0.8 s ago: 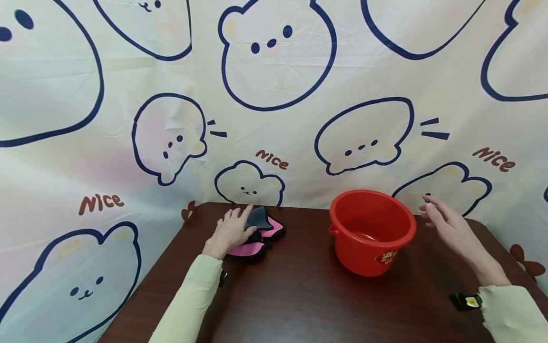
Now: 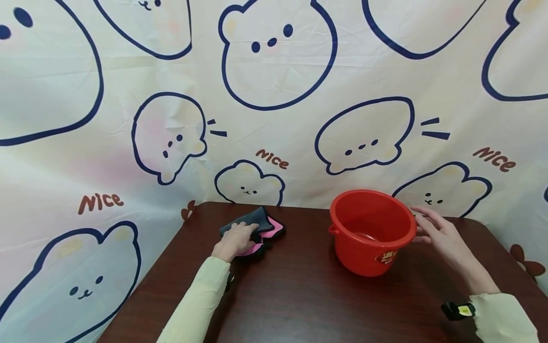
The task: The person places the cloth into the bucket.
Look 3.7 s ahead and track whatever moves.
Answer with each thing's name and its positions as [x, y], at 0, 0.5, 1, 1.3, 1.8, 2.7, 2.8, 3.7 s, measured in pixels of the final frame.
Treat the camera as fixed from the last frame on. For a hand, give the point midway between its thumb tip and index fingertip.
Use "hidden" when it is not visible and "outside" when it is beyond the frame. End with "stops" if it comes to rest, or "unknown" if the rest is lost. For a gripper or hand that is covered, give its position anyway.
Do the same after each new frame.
pink and gray cloth: [255, 232] [256, 240] [257, 241] [261, 238] [268, 226] [321, 184] [329, 177] [384, 185]
left hand: [251, 236] [246, 238] [244, 225] [247, 215] [262, 201] [311, 161] [320, 155] [366, 153]

